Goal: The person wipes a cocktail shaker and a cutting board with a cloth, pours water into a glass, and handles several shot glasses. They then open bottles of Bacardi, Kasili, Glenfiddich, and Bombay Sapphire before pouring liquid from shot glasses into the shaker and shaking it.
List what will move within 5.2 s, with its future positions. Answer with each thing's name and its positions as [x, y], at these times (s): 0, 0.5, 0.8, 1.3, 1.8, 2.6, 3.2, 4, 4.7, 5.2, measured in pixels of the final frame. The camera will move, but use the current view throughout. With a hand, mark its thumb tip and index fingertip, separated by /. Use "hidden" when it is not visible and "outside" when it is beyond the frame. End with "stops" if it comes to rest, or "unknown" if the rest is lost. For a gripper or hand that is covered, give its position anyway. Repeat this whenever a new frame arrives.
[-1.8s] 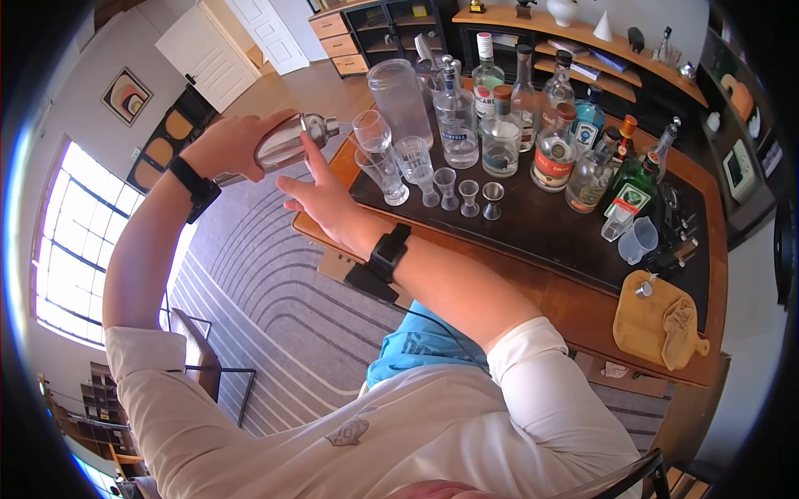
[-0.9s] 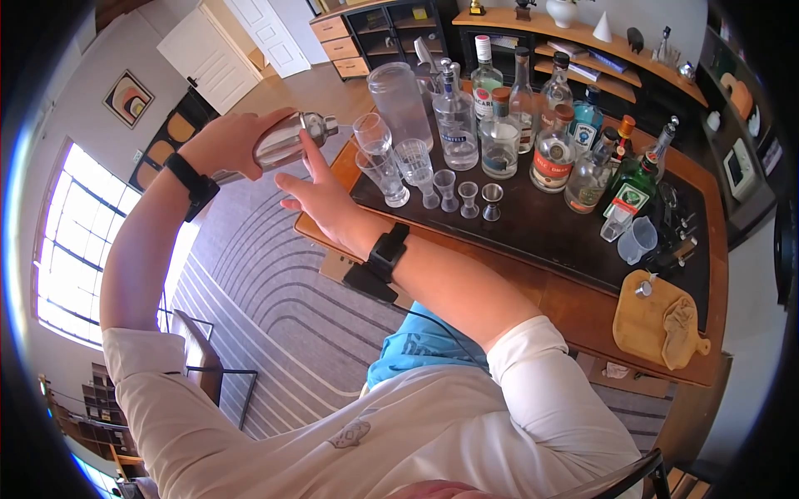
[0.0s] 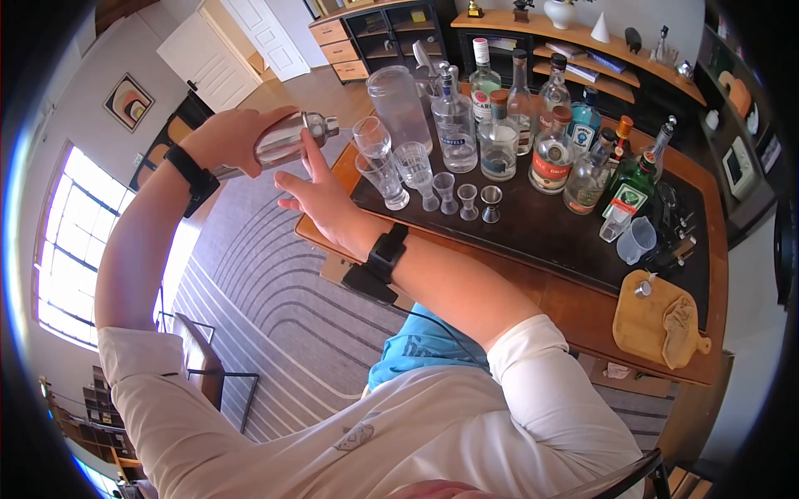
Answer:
stainless steel cocktail shaker: [276, 143] [277, 141] [276, 140] [285, 138] [292, 135] [303, 141] [305, 158] [306, 176] [303, 151] [311, 138]
left hand: [251, 174]/[292, 110] [250, 171]/[293, 108] [249, 170]/[294, 106] [252, 166]/[301, 106] [258, 162]/[309, 105] [274, 164]/[320, 113] [291, 176]/[317, 148] [297, 200]/[321, 146] [282, 169]/[327, 132] [284, 154]/[330, 122]

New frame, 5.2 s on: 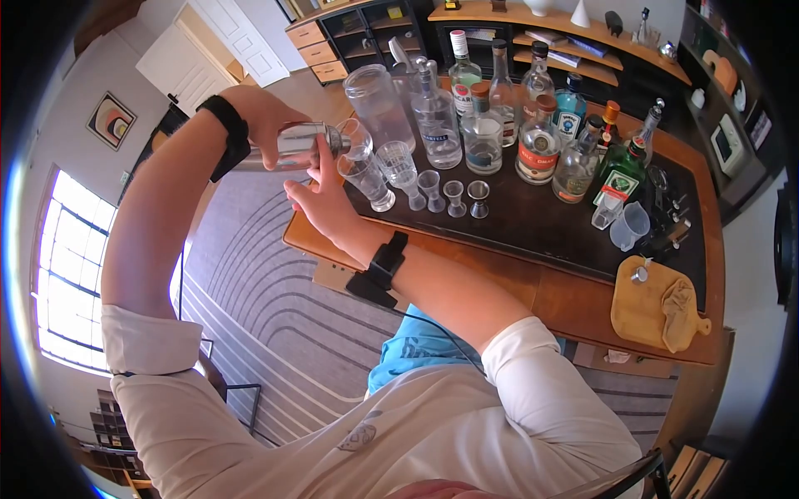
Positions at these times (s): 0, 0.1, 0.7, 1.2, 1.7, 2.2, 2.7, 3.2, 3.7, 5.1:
stainless steel cocktail shaker: [290, 147] [290, 145] [288, 176] [296, 180] [296, 179] [294, 174] [304, 156] [309, 150] [305, 148] [440, 159]
left hand: [263, 167]/[308, 129] [262, 165]/[306, 127] [289, 214]/[279, 149] [332, 216]/[288, 173] [303, 211]/[286, 152] [278, 207]/[303, 145] [277, 178]/[312, 131] [275, 165]/[316, 133] [269, 170]/[309, 129] [421, 217]/[404, 125]
right hand: [287, 184]/[324, 137] [286, 184]/[323, 137] [293, 212]/[286, 161] [314, 225]/[286, 191] [301, 211]/[309, 159] [290, 209]/[321, 159] [292, 191]/[336, 150] [296, 182]/[342, 143] [293, 183]/[336, 141] [446, 219]/[441, 146]

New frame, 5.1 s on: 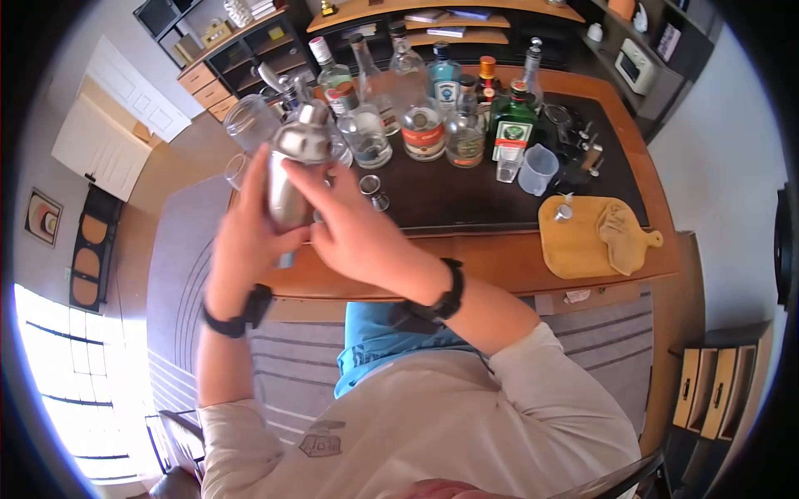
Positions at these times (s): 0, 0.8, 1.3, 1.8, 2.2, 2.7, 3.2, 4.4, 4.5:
stainless steel cocktail shaker: [297, 172] [451, 147] [453, 147] [458, 145] [458, 145] [456, 152] [452, 163] [456, 149] [456, 151]
small steel shaker cap: [563, 212] [563, 212] [562, 214] [503, 120] [456, 115] [455, 112] [453, 117] [461, 116] [460, 116]
left hand: [303, 231]/[264, 151] [466, 182]/[434, 140] [466, 186]/[432, 138] [465, 189]/[434, 137] [463, 188]/[434, 136] [456, 199]/[421, 152] [451, 223]/[424, 177] [473, 146]/[450, 114] [473, 145]/[450, 114]
right hand: [322, 226]/[290, 161] [492, 198]/[475, 173] [552, 220]/[562, 204] [500, 133]/[501, 108] [450, 124]/[446, 105] [452, 127]/[448, 101] [452, 120]/[451, 102] [464, 116]/[450, 102] [463, 115]/[449, 102]

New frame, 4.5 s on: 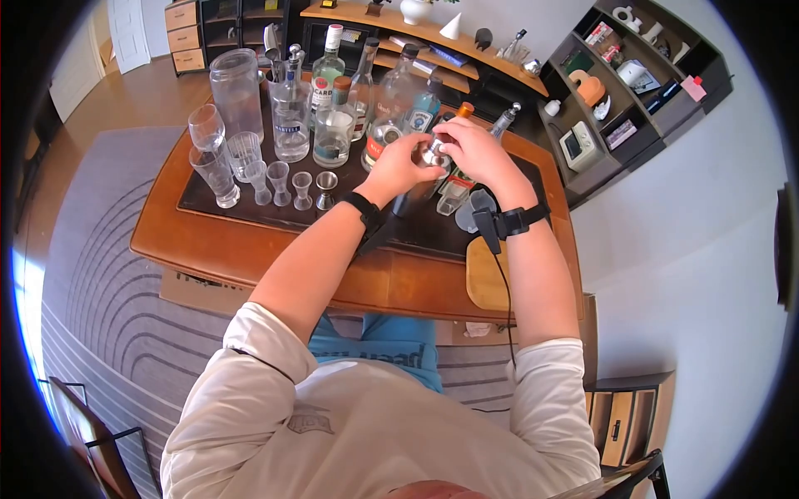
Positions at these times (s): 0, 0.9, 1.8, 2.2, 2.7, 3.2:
right hand: [445, 146]/[437, 131] [446, 152]/[440, 126] [454, 139]/[443, 115] [454, 140]/[443, 116] [456, 144]/[447, 119] [451, 146]/[439, 120]

